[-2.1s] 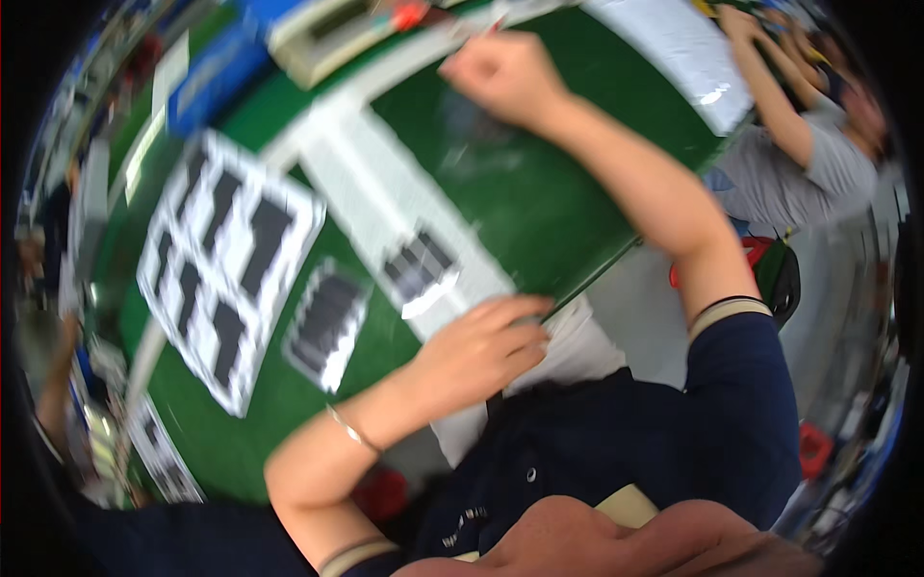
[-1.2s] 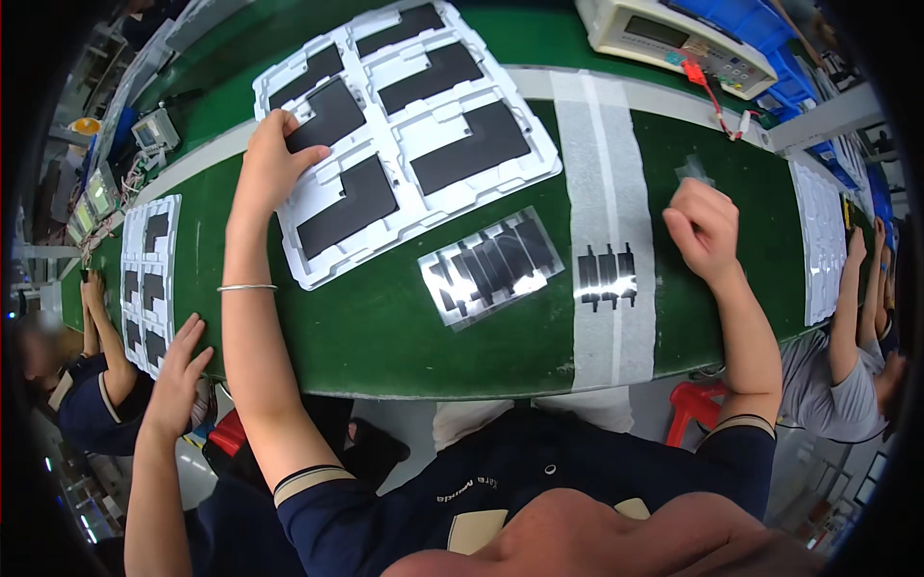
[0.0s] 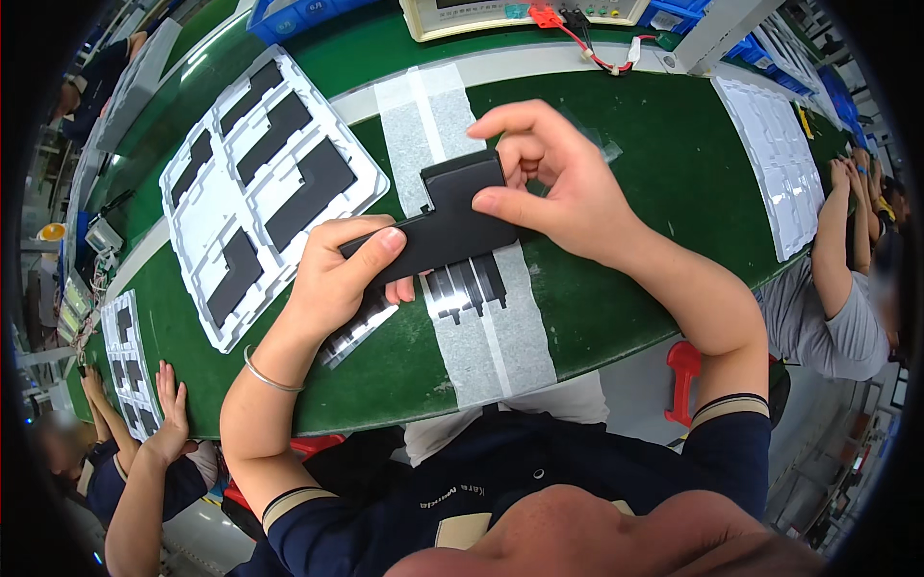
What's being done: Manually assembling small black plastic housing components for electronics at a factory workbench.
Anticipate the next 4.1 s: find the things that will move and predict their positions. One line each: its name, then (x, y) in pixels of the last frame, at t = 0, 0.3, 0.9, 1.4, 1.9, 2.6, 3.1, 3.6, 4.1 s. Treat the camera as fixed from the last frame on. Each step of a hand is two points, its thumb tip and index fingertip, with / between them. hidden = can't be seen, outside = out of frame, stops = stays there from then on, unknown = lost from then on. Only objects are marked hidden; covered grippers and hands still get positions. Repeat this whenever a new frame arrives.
black L-shaped battery pack: (445, 228) (442, 235) (418, 192) (389, 277) (386, 297) (391, 290) (401, 295) (396, 305) (393, 291)
left hand: (401, 229)/(413, 267) (400, 234)/(408, 272) (325, 189)/(367, 176) (412, 267)/(444, 280) (419, 295)/(454, 294) (428, 279)/(445, 307) (444, 313)/(475, 251) (456, 321)/(484, 258) (448, 292)/(474, 239)
right hand: (479, 200)/(480, 159) (479, 210)/(488, 162) (490, 145)/(494, 164) (480, 209)/(506, 234) (468, 248)/(508, 257) (460, 247)/(487, 241) (467, 265)/(448, 182) (469, 274)/(457, 214) (464, 256)/(465, 208)

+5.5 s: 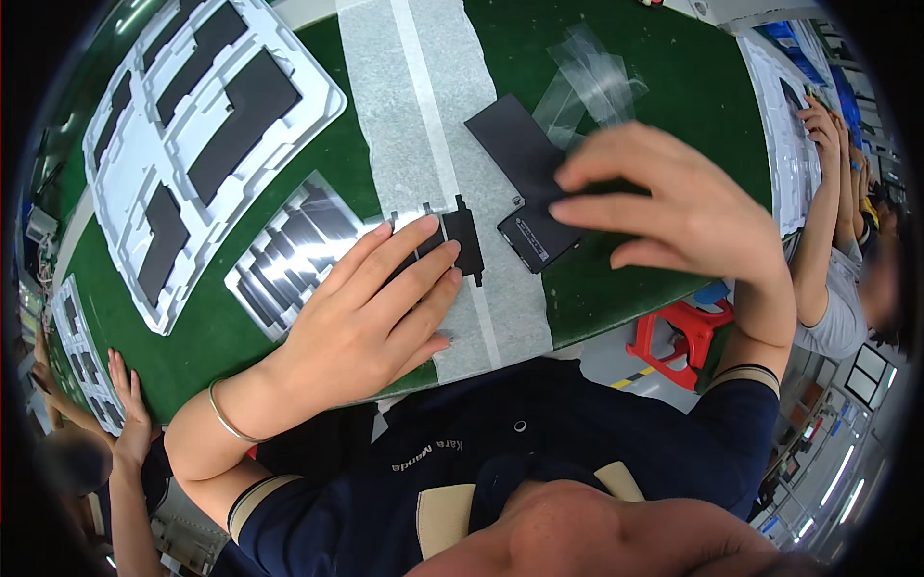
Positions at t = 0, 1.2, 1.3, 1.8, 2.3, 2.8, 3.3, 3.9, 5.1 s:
small clear sheet with black adhesive strips: (432, 242) (438, 242) (437, 243) (438, 240) (437, 239) (439, 239) (437, 238) (436, 238) (443, 225)
left hand: (432, 349)/(448, 280) (441, 352)/(456, 282) (441, 353)/(457, 282) (444, 354)/(461, 285) (446, 351)/(463, 281) (442, 351)/(461, 284) (439, 349)/(462, 283) (438, 348)/(466, 282) (436, 365)/(475, 342)
right hand: (629, 248)/(575, 207) (567, 278)/(531, 246) (566, 276)/(529, 246) (564, 270)/(527, 240) (564, 267)/(528, 237) (562, 269)/(528, 241) (559, 270)/(528, 240) (567, 267)/(527, 239) (548, 205)/(506, 138)

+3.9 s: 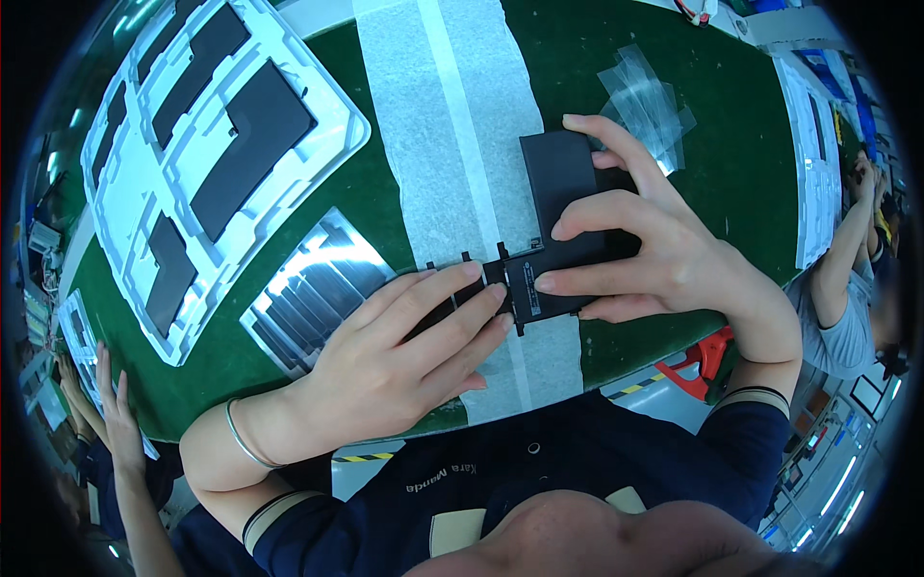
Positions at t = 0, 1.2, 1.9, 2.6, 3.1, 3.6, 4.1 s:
black L-shaped battery pack: (570, 224) (584, 236) (502, 413) (489, 387) (496, 348) (501, 370) (502, 404)
small clear sheet with black adhesive strips: (469, 290) (477, 275) (382, 382) (417, 340) (421, 409) (620, 211) (620, 211)
left hand: (465, 388)/(496, 326) (463, 405)/(506, 392) (422, 401)/(413, 367) (453, 374)/(448, 357) (457, 355)/(440, 337) (470, 366)/(455, 359) (493, 400)/(462, 404)
right hand: (598, 308)/(562, 285) (584, 247)/(555, 192) (538, 426)/(552, 400) (481, 398)/(507, 339) (524, 424)/(525, 384) (664, 243)/(682, 224) (509, 420)/(518, 394)

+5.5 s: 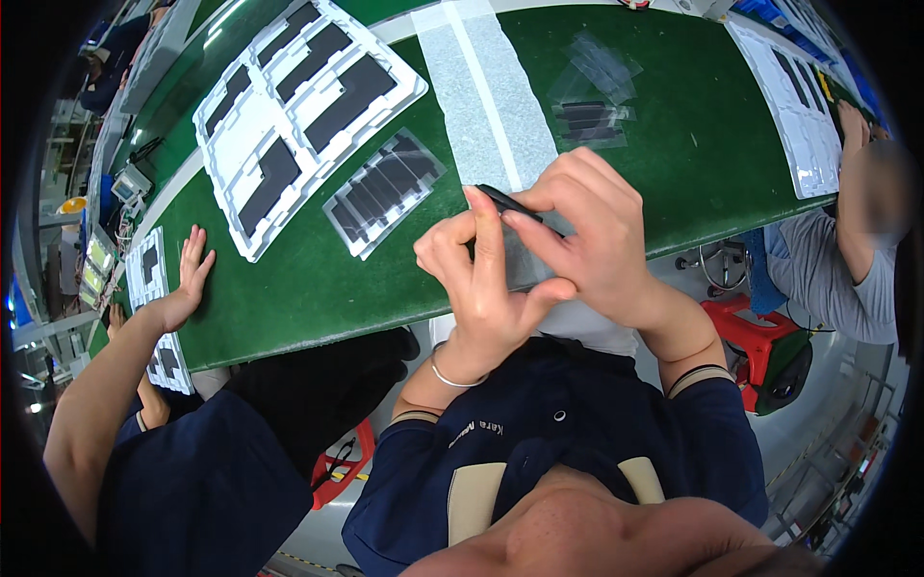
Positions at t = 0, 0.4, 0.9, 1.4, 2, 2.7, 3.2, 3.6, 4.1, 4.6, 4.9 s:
black L-shaped battery pack: (517, 213) (528, 230) (520, 242) (523, 229) (483, 218) (497, 216) (491, 253) (492, 282) (482, 299) (472, 309) (484, 303)
left hand: (565, 269)/(480, 192) (489, 238)/(487, 216) (487, 250)/(481, 233) (510, 252)/(511, 219) (502, 241)/(476, 201) (471, 238)/(468, 228) (469, 257)/(463, 241) (480, 279)/(474, 260) (460, 279)/(457, 247) (437, 283)/(445, 258) (443, 288)/(455, 262)
right hand: (517, 216)/(538, 208) (520, 239)/(532, 215) (544, 238)/(552, 218) (532, 237)/(550, 234) (476, 291)/(502, 202) (518, 244)/(515, 198) (494, 278)/(512, 259) (520, 299)/(531, 277) (506, 302)/(518, 281) (483, 313)/(474, 287) (486, 328)/(457, 281)

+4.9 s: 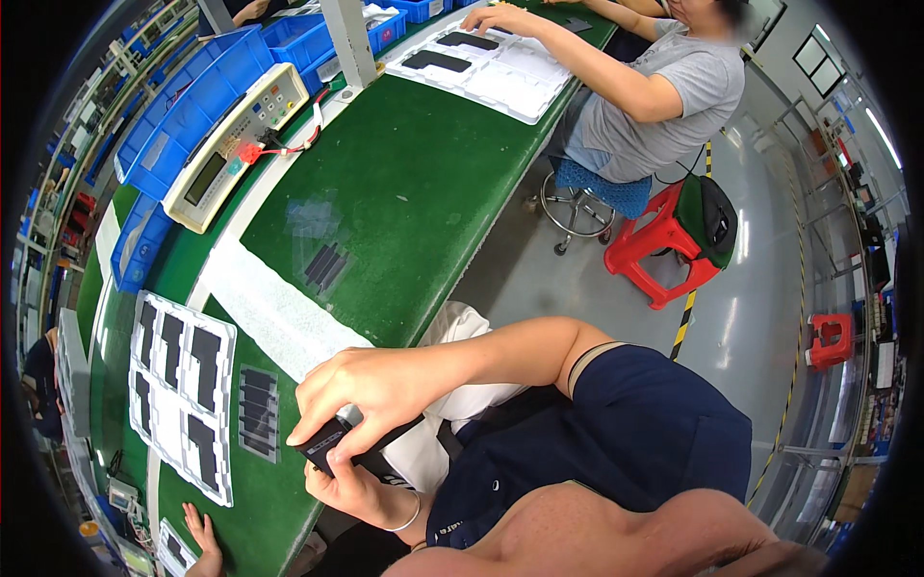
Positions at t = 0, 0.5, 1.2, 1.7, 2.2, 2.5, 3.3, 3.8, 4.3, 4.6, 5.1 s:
black L-shaped battery pack: (351, 441) (344, 429) (331, 432) (332, 438) (316, 430) (311, 428) (324, 420) (275, 423) (166, 423) (165, 417) (167, 428)
left hand: (328, 449)/(328, 427) (323, 442)/(322, 419) (330, 434)/(335, 421) (333, 434)/(337, 422) (333, 431)/(338, 420) (324, 435)/(333, 418) (343, 417)/(349, 416) (323, 422)/(302, 413) (178, 440)/(166, 433) (186, 429)/(168, 422) (177, 430)/(165, 423)
right hand: (344, 458)/(304, 442) (340, 442)/(299, 424) (349, 411)/(323, 404) (307, 406)/(330, 409) (293, 408)/(309, 400) (276, 406)/(309, 405) (289, 428)/(305, 410) (262, 400)/(274, 386) (325, 295)/(327, 284) (333, 297)/(332, 285) (304, 265)/(309, 255)

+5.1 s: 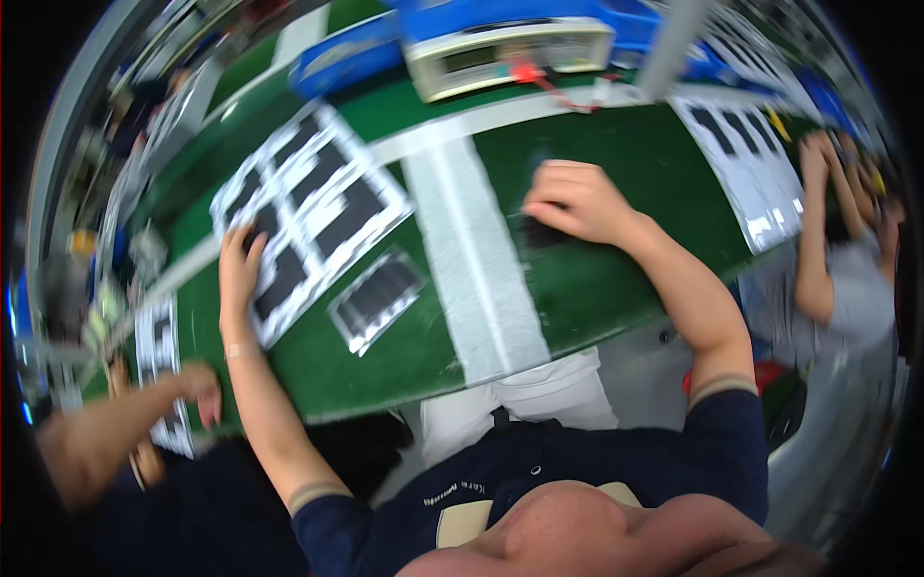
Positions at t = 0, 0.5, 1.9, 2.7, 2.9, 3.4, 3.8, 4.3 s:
left hand: (263, 233)/(255, 218) (252, 235)/(240, 212) (233, 244)/(231, 235) (240, 253)/(234, 243) (228, 253)/(225, 243) (213, 248)/(211, 238) (234, 249)/(232, 237) (247, 223)/(240, 213)
right hand: (538, 210)/(547, 205) (521, 220)/(528, 215) (576, 284)/(585, 277) (591, 235)/(599, 235) (593, 204)/(609, 206) (619, 221)/(633, 228) (603, 212)/(633, 216) (563, 270)/(561, 232)

